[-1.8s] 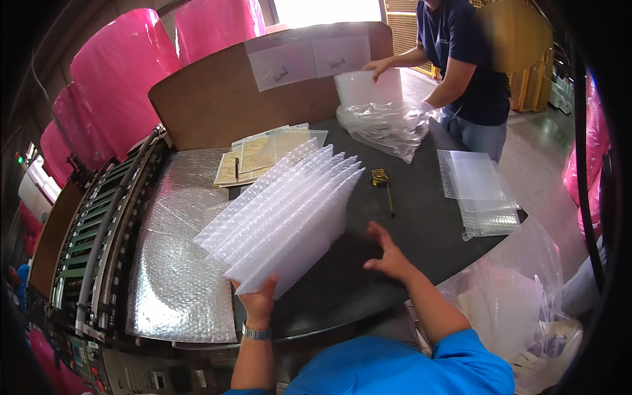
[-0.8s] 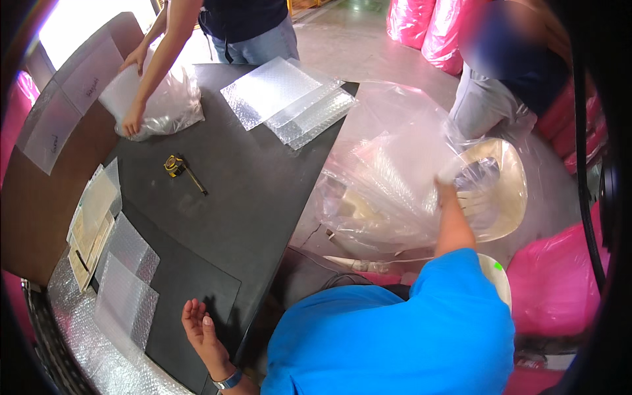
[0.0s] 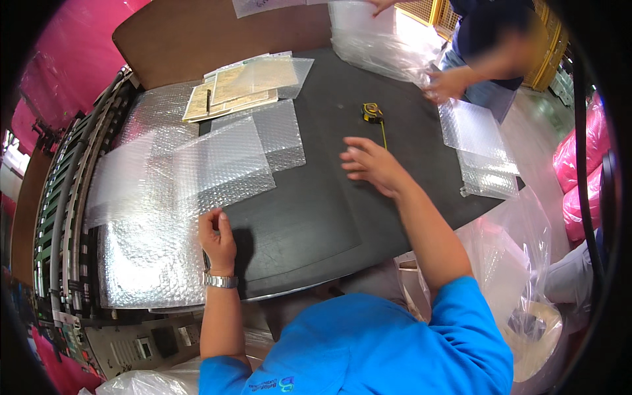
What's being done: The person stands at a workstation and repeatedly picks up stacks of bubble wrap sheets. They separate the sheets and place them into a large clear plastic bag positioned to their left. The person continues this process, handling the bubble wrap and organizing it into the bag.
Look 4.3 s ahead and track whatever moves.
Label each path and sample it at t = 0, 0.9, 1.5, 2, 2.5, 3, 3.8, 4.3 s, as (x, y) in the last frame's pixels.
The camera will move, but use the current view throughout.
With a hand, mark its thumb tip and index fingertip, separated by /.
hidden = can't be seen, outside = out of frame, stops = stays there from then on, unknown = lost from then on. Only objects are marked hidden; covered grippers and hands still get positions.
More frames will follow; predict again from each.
stack of bubble wrap sheets: (237, 158) (252, 156) (244, 162) (244, 164) (238, 165) (240, 168) (249, 167) (267, 170)
left hand: (222, 214)/(219, 207) (224, 210)/(211, 200) (166, 222)/(160, 218) (245, 322)/(261, 322) (251, 314)/(253, 315) (263, 343)/(262, 340) (277, 218)/(257, 190) (206, 176)/(201, 162)
right hand: (353, 149)/(349, 144) (279, 155)/(288, 143) (275, 162)/(298, 139) (276, 164)/(297, 139) (273, 167)/(291, 142) (271, 165)/(288, 143) (281, 160)/(292, 138) (302, 165)/(309, 145)

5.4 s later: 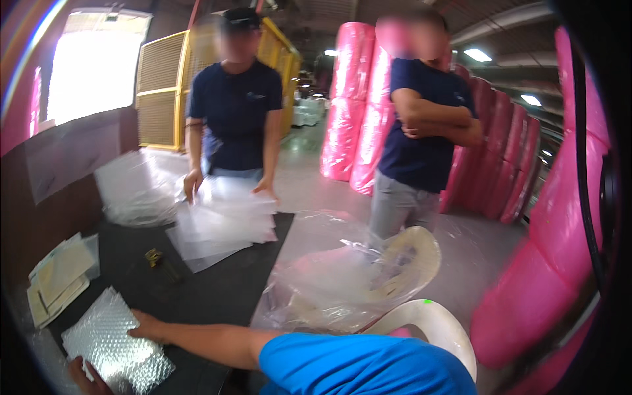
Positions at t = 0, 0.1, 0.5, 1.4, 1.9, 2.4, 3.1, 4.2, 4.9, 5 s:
stack of bubble wrap sheets: (117, 344) (118, 348) (116, 359) (136, 300) (154, 359) (120, 306) (139, 323) (135, 328) hidden hidden
left hand: (87, 363)/(78, 356) (90, 370)/(83, 364) (105, 357)/(97, 351) (115, 378)/(92, 373) (100, 377)/(103, 380) (128, 380)/(92, 364) (145, 390)/(102, 385) (157, 386)/(136, 379) unknown
right hand: (134, 334)/(128, 309) (130, 337)/(123, 314) (129, 319)/(135, 306) (168, 268)/(157, 253) (171, 324)/(162, 301) (177, 293)/(161, 255) (179, 307)/(165, 282) (172, 317)/(148, 276) (177, 352)/(159, 336) (179, 352)/(162, 339)

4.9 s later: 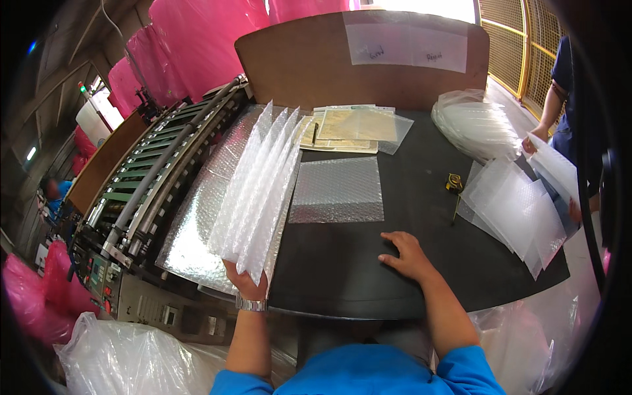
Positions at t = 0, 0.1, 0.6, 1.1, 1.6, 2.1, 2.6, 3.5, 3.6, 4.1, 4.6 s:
stack of bubble wrap sheets: (257, 193) (255, 194) (257, 193) (273, 199) (357, 237) (555, 269) (519, 330) stops
pair of bubble wrap sheets: hidden hidden hidden hidden hidden (317, 228) (310, 232) (288, 249) (296, 249) (316, 255) (397, 213)
single bubble wrap sheet: hidden hidden hidden hidden (511, 275) (511, 275) (485, 294) (475, 211) hidden hidden hidden
left hand: (253, 250)/(242, 244) (251, 253)/(239, 246) (252, 253)/(239, 245) (268, 260)/(255, 250) (317, 283)/(303, 258) (276, 250)/(267, 240) (273, 248)/(263, 241) (253, 267)/(245, 260) (256, 270)/(247, 260) (287, 283)/(277, 275) (325, 286)/(317, 268)
right hand: (383, 258)/(385, 235) (383, 260)/(385, 239) (386, 260)/(386, 241) (383, 251)/(396, 210) (413, 261)/(413, 236) unknown

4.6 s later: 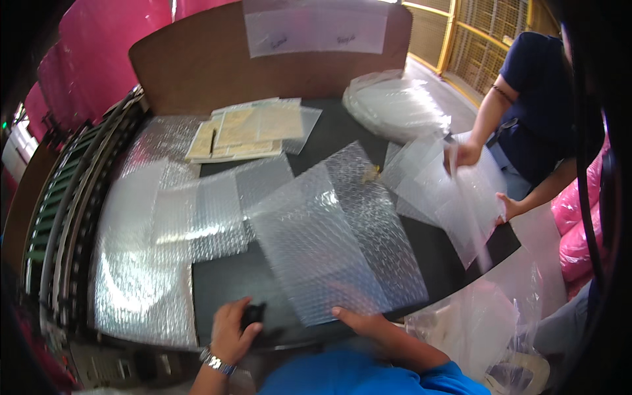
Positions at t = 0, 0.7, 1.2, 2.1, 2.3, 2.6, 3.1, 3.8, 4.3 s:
pair of bubble wrap sheets: (336, 240) (376, 263) (342, 232) hidden hidden hidden hidden hidden hidden
left hand: (265, 330)/(254, 307) (258, 353)/(256, 327) (265, 338)/(259, 319) unknown
right hand: (332, 313)/(330, 288) (349, 318)/(350, 300) (345, 284)/(349, 268) unknown

